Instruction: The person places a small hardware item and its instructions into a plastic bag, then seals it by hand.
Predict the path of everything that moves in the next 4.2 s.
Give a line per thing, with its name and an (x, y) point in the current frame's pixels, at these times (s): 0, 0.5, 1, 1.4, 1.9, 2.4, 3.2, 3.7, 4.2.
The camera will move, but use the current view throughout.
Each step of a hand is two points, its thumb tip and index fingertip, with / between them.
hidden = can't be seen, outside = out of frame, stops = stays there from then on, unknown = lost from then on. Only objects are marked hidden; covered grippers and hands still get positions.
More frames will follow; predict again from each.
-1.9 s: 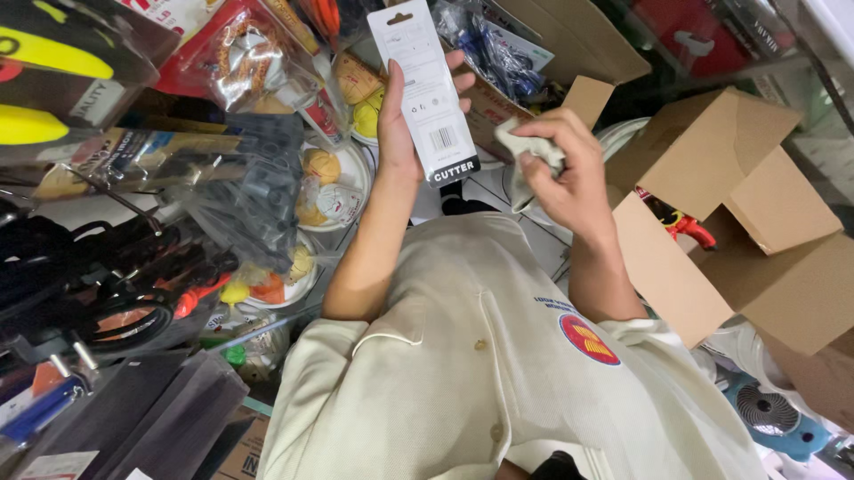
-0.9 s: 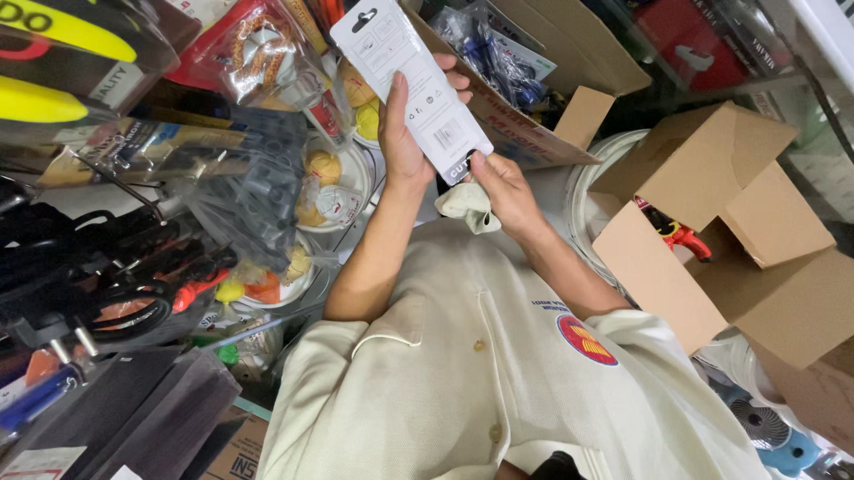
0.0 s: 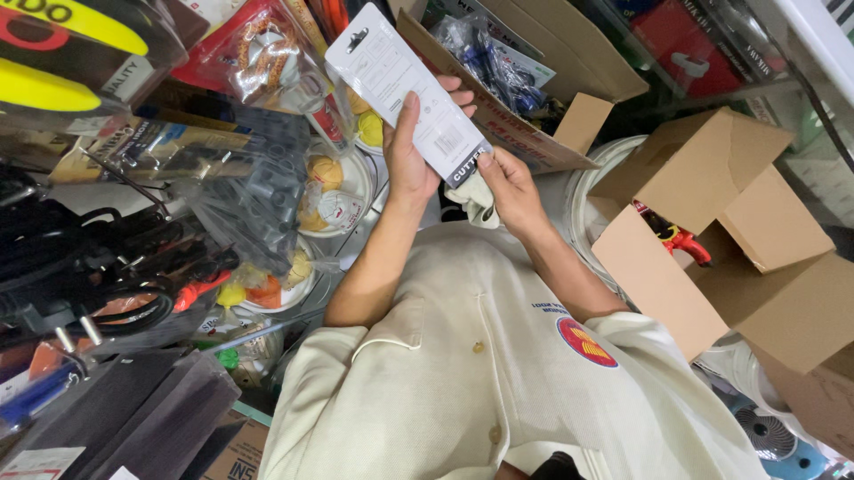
yellow cutter in blister pack: (408, 96) (412, 97) (431, 78) (433, 81) (404, 77) (439, 84) (515, 140) outside outside
crumpled white cloth: (472, 200) (477, 202) (497, 191) (494, 194) (550, 153) (506, 140) (541, 192) (542, 38) outside
left hand: (409, 96)/(437, 77) (411, 95)/(437, 74) (482, 167)/(454, 108) (479, 169)/(462, 116) (467, 155)/(466, 143) (484, 174)/(486, 170) (485, 234)/(499, 231) (505, 93)/(476, 72) outside
right hand: (483, 156)/(473, 171) (486, 165)/(475, 173) (504, 150)/(504, 165) (500, 160)/(490, 163) (572, 114)/(551, 119) (505, 138)/(508, 120) (535, 168)/(472, 106) (488, 31)/outside outside

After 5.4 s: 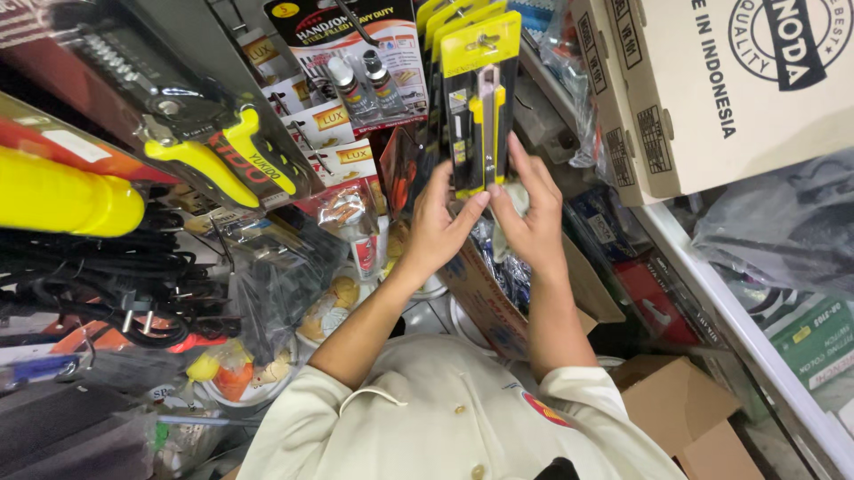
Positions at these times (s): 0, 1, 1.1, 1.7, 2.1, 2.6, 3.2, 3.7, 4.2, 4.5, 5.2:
yellow cutter in blister pack: (479, 107) (479, 111) (479, 111) (474, 105) (465, 132) (465, 132) (465, 132) hidden hidden hidden hidden
crumpled white cloth: (511, 207) (507, 245) (487, 245) (451, 179) (455, 221) (503, 267) (509, 266) (490, 272) (544, 283) (547, 281) (554, 272)
blue and black hardware item in clear plastic bag: hidden hidden hidden hidden hidden hidden hidden hidden hidden (504, 246) (524, 252)
left hand: (485, 195)/(469, 161) (493, 264)/(486, 221) (491, 254)/(482, 219) (459, 193)/(442, 138) (463, 231)/(441, 186) (493, 281)/(492, 236) (442, 214)/(386, 181) (479, 288)/(477, 252) (477, 268)/(477, 250) (487, 275)/(486, 257) (525, 250)/(517, 219)
right hand: (493, 188)/(513, 137) (528, 236)/(515, 229) (521, 257)/(491, 237) (465, 148)/(474, 97) (479, 207)/(497, 153) (492, 270)/(500, 243) (513, 258)/(521, 236) (494, 288)/(503, 252) (544, 248)/(541, 262) (499, 255)/(515, 240) (533, 269)/(539, 254)

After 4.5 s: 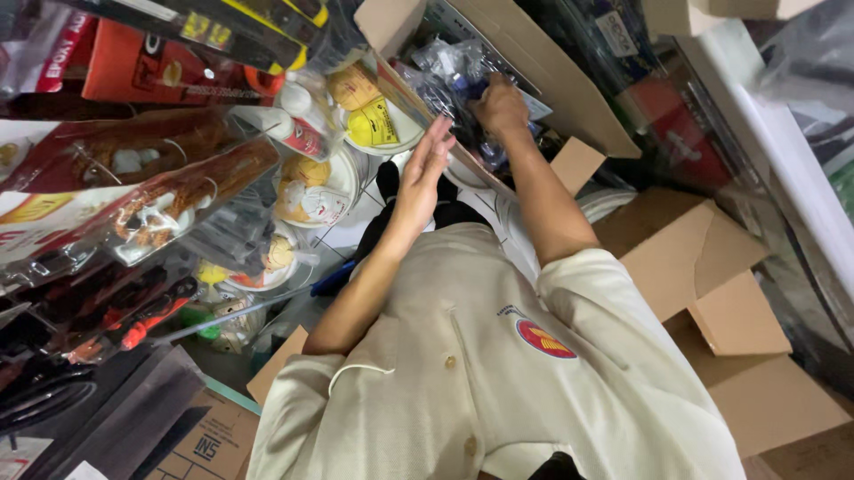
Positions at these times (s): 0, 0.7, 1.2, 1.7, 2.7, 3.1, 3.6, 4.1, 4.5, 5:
crumpled white cloth: (525, 136) (518, 136) (458, 194) (372, 256) (376, 300) (351, 224) (330, 267) (308, 283) (372, 257) (342, 265)
blue and black hardware item in clear plastic bag: (478, 91) (477, 113) (418, 192) (334, 252) (328, 261) (311, 246) (248, 279) (226, 294) (198, 338) (285, 229)
left hand: (441, 147)/(441, 119) (478, 110)/(465, 61) (397, 173)/(415, 158) (311, 235)/(326, 226) (305, 238)/(308, 234) (283, 238)/(287, 235) (196, 265)/(199, 258) (171, 273)/(181, 265) (119, 308)/(136, 284) (232, 336)/(170, 251)
right hand: (472, 105)/(491, 80) (490, 137)/(498, 112) (424, 191)/(428, 167) (342, 233)/(350, 228) (416, 305)/(405, 283) (351, 227)/(349, 197) (330, 270)/(312, 263) (306, 296)/(310, 274) (363, 272)/(359, 242) (320, 269)/(315, 255)

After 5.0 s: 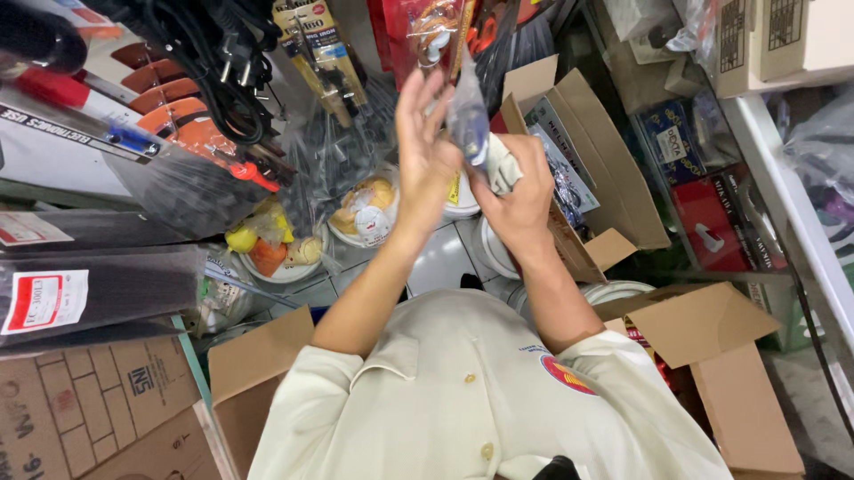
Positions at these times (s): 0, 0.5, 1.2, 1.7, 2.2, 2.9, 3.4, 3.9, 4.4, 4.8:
crumpled white cloth: (500, 164) (466, 146) (470, 172) (470, 177) (493, 187) (521, 202) (529, 201) (532, 197) (529, 194) (518, 190)
blue and black hardware item in clear plastic bag: (468, 120) (435, 143) (423, 155) (382, 140) (443, 158) (475, 195) (489, 199) (493, 196) (491, 188) (486, 182)
left hand: (456, 144)/(417, 79) (433, 115)/(452, 92) (395, 105)/(429, 100) (326, 94)/(362, 85) (425, 127)/(435, 124) (485, 188)/(487, 188) (479, 184)/(489, 181) (486, 171)/(493, 178) (481, 172)/(486, 172) (478, 171)/(480, 173)
right hand: (470, 173)/(491, 141) (464, 177)/(463, 142) (474, 197)/(475, 167) (478, 202)/(469, 177) (486, 204)/(495, 183) (503, 190)/(504, 183) (512, 189)/(517, 187) (515, 180)/(521, 179) (514, 175)/(517, 177) (497, 178)/(506, 170)

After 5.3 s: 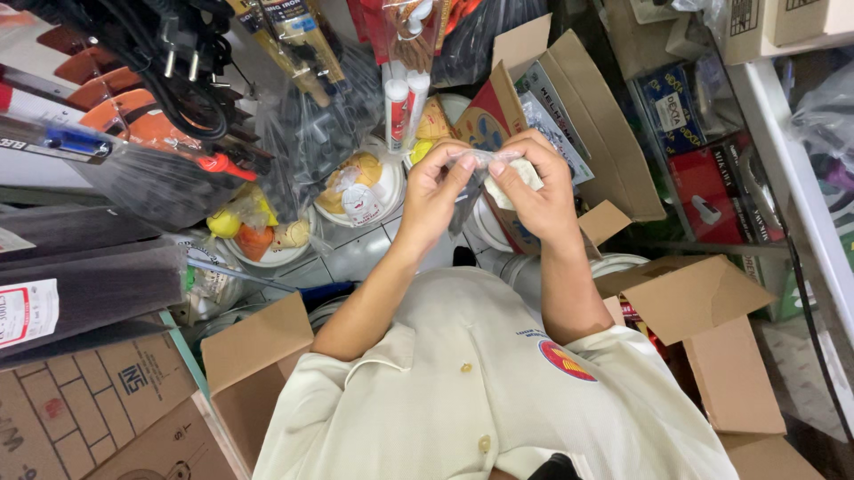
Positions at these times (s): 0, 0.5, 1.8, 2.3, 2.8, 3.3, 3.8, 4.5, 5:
crumpled white cloth: (512, 183) (512, 180) (399, 238) (261, 317) (105, 370) (41, 364) outside outside outside
blue and black hardware item in clear plastic bag: (474, 180) (474, 178) (332, 243) (201, 316) (17, 374) outside outside outside outside
left hand: (471, 160)/(478, 162) (478, 166)/(479, 167) (332, 240)/(331, 235) (203, 283)/(203, 279) (25, 326)/(25, 324) outside outside outside outside
right hand: (493, 166)/(498, 163) (492, 165)/(501, 164) (386, 236)/(378, 219) (246, 315)/(214, 289) (92, 367)/(21, 340) (17, 363)/outside outside outside outside

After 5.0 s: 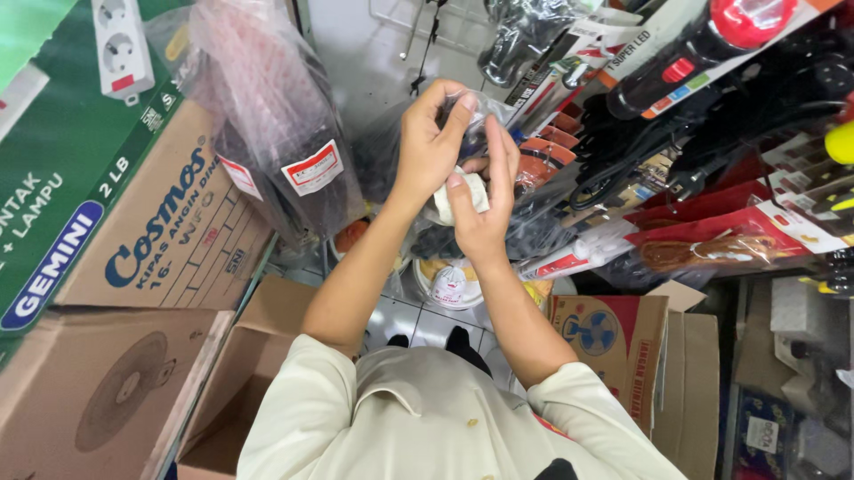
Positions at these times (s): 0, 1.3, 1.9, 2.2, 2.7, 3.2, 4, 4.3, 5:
crumpled white cloth: (460, 197) (463, 178) (504, 242) (563, 288) (707, 387) (806, 419) hidden hidden (747, 410)
blue and black hardware item in clear plastic bag: (472, 131) (476, 101) (470, 115) hidden hidden hidden hidden hidden hidden
left hand: (472, 97)/(469, 102) (474, 67)/(474, 58) (475, 231)/(481, 209) (554, 286)/(560, 268) (695, 389)/(721, 371) (767, 405)/(784, 390) (747, 390)/(757, 378) (741, 390)/(751, 378) (739, 391)/(747, 379)
right hand: (454, 177)/(492, 121) (460, 160)/(489, 104) (523, 227)/(517, 209) (567, 300)/(576, 270) (711, 386)/(710, 367) (808, 404)/(811, 411) (698, 389)/(722, 386) (718, 394)/(725, 396) (753, 399)/(750, 397)

